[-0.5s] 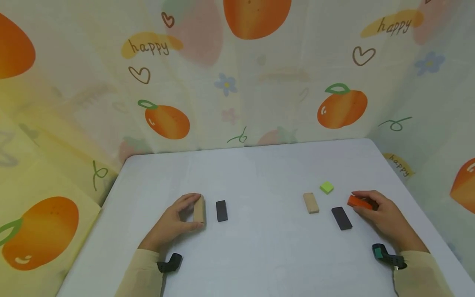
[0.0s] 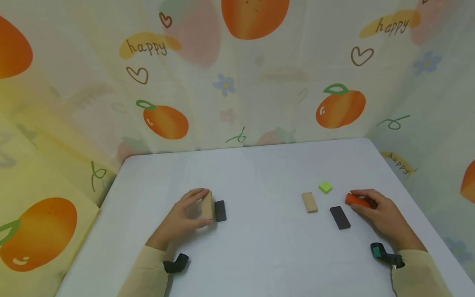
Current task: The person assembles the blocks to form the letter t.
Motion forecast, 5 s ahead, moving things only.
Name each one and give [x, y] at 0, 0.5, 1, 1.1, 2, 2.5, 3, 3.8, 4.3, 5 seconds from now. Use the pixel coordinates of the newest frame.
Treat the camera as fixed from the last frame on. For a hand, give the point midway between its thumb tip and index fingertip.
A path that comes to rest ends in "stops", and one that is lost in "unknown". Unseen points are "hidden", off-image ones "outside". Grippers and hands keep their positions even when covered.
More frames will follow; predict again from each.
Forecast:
long wooden block: [208, 207] [227, 205] [242, 207] [246, 208] [264, 221] stops
orange block: [358, 201] [357, 199] [356, 198] [354, 197] [339, 196] [326, 194] [307, 192] [281, 192] [272, 198] [272, 200]
left hand: [207, 205] [226, 204] [242, 206] [245, 206] [262, 218] [265, 220] [263, 223] stops
right hand: [344, 197] [343, 195] [342, 195] [342, 195] [329, 195] [316, 194] [298, 192] [271, 191] [263, 197] [266, 200]

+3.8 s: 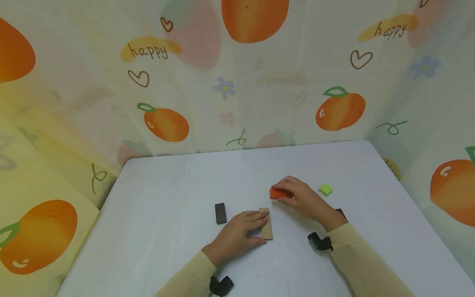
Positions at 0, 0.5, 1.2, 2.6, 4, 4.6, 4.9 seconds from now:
orange block: [281, 194] [272, 201] stops
left hand: [263, 228] [263, 228] [262, 227] [263, 228] [216, 180] [219, 188] [224, 200]
right hand: [271, 193] [263, 200] [266, 202] stops

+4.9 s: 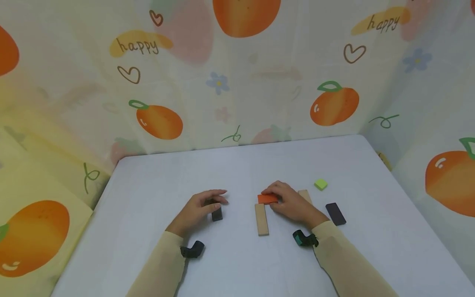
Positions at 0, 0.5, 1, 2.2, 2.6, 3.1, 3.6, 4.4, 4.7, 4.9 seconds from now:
black block: [216, 211] [221, 207] [221, 205] [232, 201] [240, 199] [247, 200] stops
left hand: [219, 197] [218, 204] [220, 205] [231, 200] [239, 199] [245, 199] [246, 201] [249, 201] [252, 206] [256, 211]

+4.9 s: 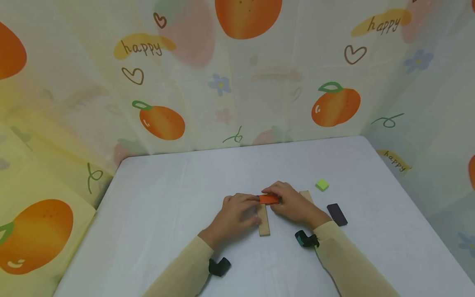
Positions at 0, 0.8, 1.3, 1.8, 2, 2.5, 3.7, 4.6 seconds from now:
black block: [337, 214] [337, 214] [337, 214] [337, 214] [337, 214] [337, 215] [328, 201] [294, 184]
right hand: [263, 198] [278, 188] [300, 184] [318, 194] [321, 199] [326, 213] [320, 199] [286, 184]

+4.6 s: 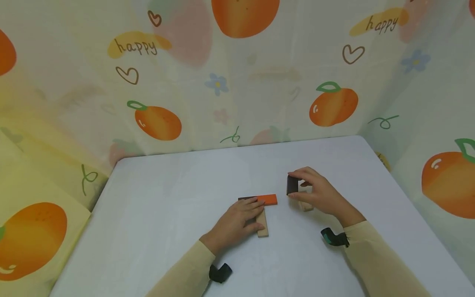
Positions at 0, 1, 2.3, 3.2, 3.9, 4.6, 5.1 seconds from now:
black block: [292, 185] [263, 183] [256, 188] stops
right hand: [284, 184] [255, 181] [250, 185] [255, 169] [279, 157] [307, 165] [320, 170]

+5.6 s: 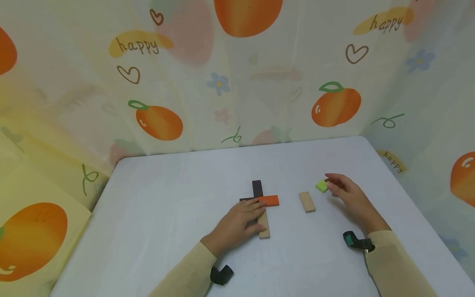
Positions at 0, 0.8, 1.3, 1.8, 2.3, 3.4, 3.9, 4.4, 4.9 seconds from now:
small green square block: [322, 186] [321, 187] [321, 188] [321, 187] [316, 185] [288, 208] [280, 224] [276, 243] [276, 244]
right hand: [320, 178] [316, 187] [316, 188] [316, 186] [310, 185] [282, 208] [275, 224] [270, 242] [273, 243]

